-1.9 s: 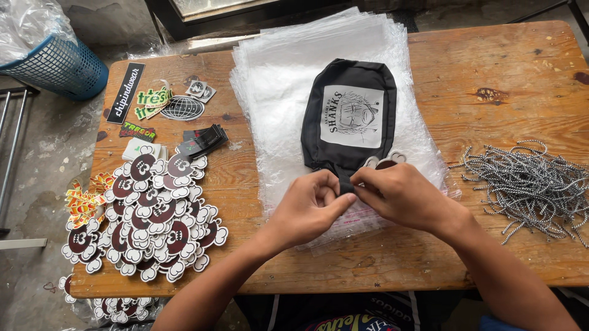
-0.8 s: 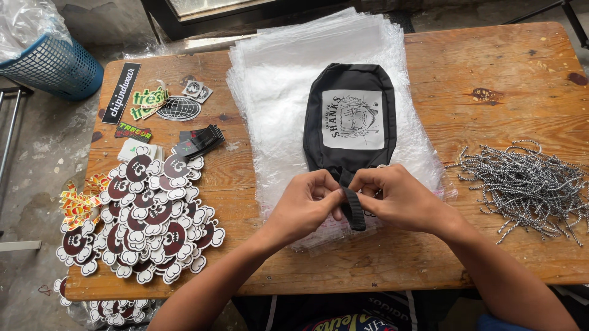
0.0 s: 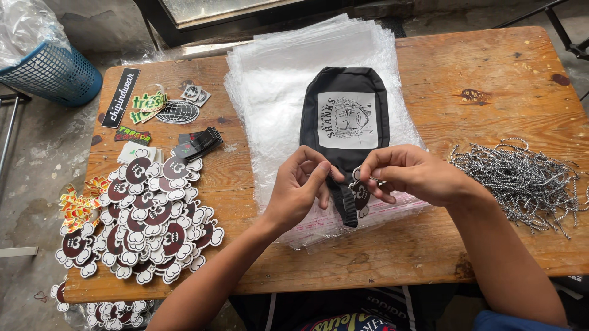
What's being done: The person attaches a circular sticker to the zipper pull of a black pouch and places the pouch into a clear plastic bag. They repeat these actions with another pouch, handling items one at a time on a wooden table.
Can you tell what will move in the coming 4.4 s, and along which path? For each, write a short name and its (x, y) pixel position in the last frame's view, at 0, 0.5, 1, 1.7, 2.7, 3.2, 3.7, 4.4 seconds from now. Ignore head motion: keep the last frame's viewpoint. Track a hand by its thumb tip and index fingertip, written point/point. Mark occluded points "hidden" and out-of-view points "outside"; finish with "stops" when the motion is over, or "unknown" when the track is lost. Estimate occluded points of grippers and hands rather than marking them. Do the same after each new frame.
round skull-and-crossbones sticker tag: (360, 195) (356, 194) (355, 196) (352, 200) (354, 208) (344, 196) stops
black-and-white tag string: (354, 178) (344, 178) (343, 176) (335, 173) (342, 187) (346, 175) stops
left hand: (328, 162)/(329, 164) (338, 172)/(338, 170) (338, 173)/(336, 163) (333, 171)/(327, 163) (338, 175)/(347, 169) (333, 180)/(331, 183) (342, 176)/(345, 175) (338, 178)/(342, 179)
right hand: (373, 175)/(364, 181) (351, 168)/(346, 162) (345, 170)/(341, 164) (340, 175)/(334, 169) (341, 176)/(343, 177) (349, 174)/(351, 179) (348, 181)/(346, 187) (347, 176)/(345, 184)

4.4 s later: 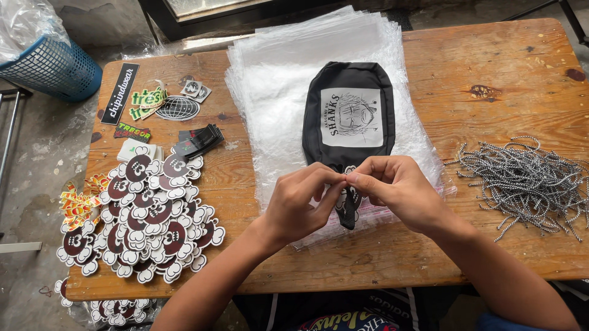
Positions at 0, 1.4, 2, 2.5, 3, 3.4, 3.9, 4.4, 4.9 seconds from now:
round skull-and-crossbones sticker tag: (349, 198) (349, 204) (347, 199) (347, 200) (348, 200) (347, 198) (347, 198) (345, 193) (375, 169)
black-and-white tag string: (349, 172) (343, 184) (344, 180) (345, 173) (344, 173) (349, 177) (340, 173) (334, 178) (343, 180)
left hand: (341, 180)/(345, 181) (339, 181)/(341, 183) (340, 178)/(343, 180) (341, 175)/(343, 174) (338, 173)/(340, 171) (339, 176)/(340, 176) (331, 171)/(334, 172) (325, 168)/(328, 169) (322, 179)/(318, 178)
right hand: (350, 177)/(348, 185) (346, 179)/(342, 180) (349, 176)/(348, 180) (353, 168)/(351, 168) (349, 168)/(346, 176) (352, 167)/(347, 174) (340, 182)/(338, 173) (350, 197)/(349, 174) (358, 164)/(354, 158)

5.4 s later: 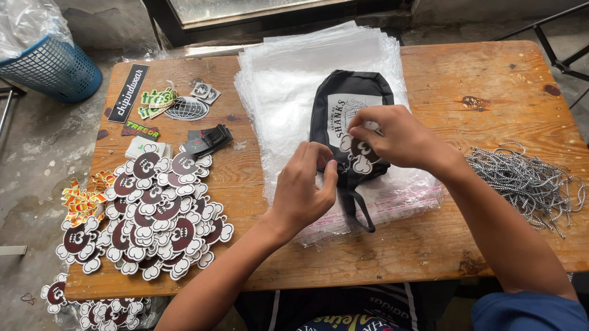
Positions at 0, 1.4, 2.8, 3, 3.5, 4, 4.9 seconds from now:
black pouch with Shanks print: (352, 126) (411, 153) (427, 246) (424, 209) (378, 148) (371, 110) (377, 146)
round skull-and-crossbones sticker tag: (365, 148) (424, 183) (458, 259) (436, 218) (393, 169) (377, 118) (376, 153)
black-and-white tag string: (347, 165) (420, 215) (483, 297) (447, 248) (397, 183) (391, 180) (381, 174)
clear plastic bag: (333, 143) (333, 143) (356, 149) (359, 147) (355, 145) (362, 137) (362, 147)
left hand: (332, 162)/(331, 157) (427, 181)/(411, 175) (365, 176)/(360, 179) (378, 183)/(368, 189) (383, 189)/(385, 189) (389, 196)/(404, 196) (354, 149)/(356, 151)
right hand: (352, 134)/(352, 135) (433, 205)/(429, 173) (485, 277)/(469, 254) (463, 248)/(456, 211) (414, 182)/(408, 160) (399, 153)/(396, 153) (399, 180)/(394, 157)

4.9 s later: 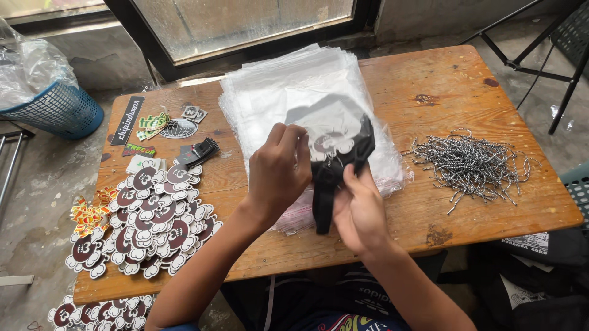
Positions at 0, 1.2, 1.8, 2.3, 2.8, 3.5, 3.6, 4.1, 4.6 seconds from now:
black pouch with Shanks print: (329, 138) (333, 116) (322, 102) (320, 121) (318, 110) (327, 104) (328, 102) (325, 110) (326, 109)
round skull-and-crossbones sticker tag: (329, 144) (333, 124) (325, 106) (325, 133) (320, 122) (328, 106) (330, 103) (325, 116) (329, 114)
clear plastic bag: (313, 138) (321, 134) (324, 121) (314, 140) (321, 132) (330, 131) (326, 131) (315, 139) (313, 139)
left hand: (302, 137)/(304, 139) (319, 161)/(325, 160) (321, 167)/(326, 166) (318, 158)/(318, 156) (322, 161)/(325, 159) (314, 186)/(291, 153) (296, 192)/(283, 165) (268, 185)/(269, 175) (267, 186)/(267, 177)
right hand: (350, 163)/(345, 146) (347, 143)/(347, 129) (342, 132)/(342, 123) (339, 143)/(332, 147) (330, 140)/(336, 132) (338, 131)/(334, 127) (342, 129)/(336, 126) (347, 139)/(333, 136) (351, 136)/(343, 131)

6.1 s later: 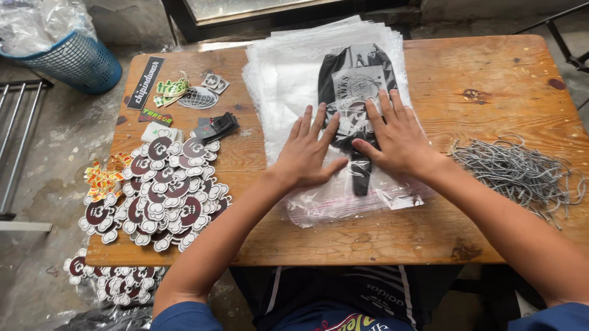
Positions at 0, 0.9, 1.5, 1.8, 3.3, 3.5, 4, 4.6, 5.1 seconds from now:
clear plastic bag: (339, 131) (329, 121) (329, 121) (329, 121) (353, 126) (350, 122) (350, 121) (355, 127) (352, 131)
small black label sticker: hidden (160, 131) (170, 131) (152, 123) hidden (375, 93) (373, 81) stops
left hand: (349, 163)/(338, 115) (244, 221)/(245, 218) (246, 222)/(248, 221) (301, 208)/(295, 184) (356, 151)/(353, 151) (356, 155)/(355, 156) (332, 199)/(333, 162) (274, 204)/(298, 173) (279, 193)/(300, 171)
right hand: (351, 142)/(369, 104) (216, 130)/(216, 127) (216, 131)/(220, 134) (226, 109)/(216, 107) (351, 176)/(359, 149) (344, 119)/(357, 102) (331, 196)/(364, 196) (443, 182)/(440, 164) (428, 195)/(425, 180)

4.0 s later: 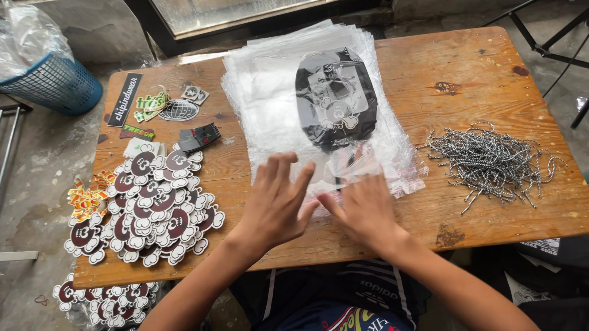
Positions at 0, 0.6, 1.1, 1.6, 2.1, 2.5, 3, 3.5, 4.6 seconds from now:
round skull-and-crossbones sticker tag: (338, 110) (338, 110) (338, 110) (338, 110) (341, 125) (341, 121) (343, 123) stops
clear plastic bag: (324, 127) (329, 132) (326, 136) (322, 128) (319, 118) stops
left hand: (313, 203)/(311, 167) (258, 213)/(278, 181) (262, 202)/(281, 179) (248, 194)/(277, 176) (257, 155)/(273, 167) (261, 135)/(263, 143) (267, 143)/(263, 146) (256, 131)/(271, 146) (253, 126)/(261, 140)
right hand: (314, 200)/(347, 198) (419, 178)/(413, 160) (406, 191)/(401, 177) (400, 168)/(396, 166) (396, 126)/(391, 139) (389, 109)/(392, 126) (395, 113)/(393, 130) (405, 114)/(394, 134) (392, 105)/(389, 125)

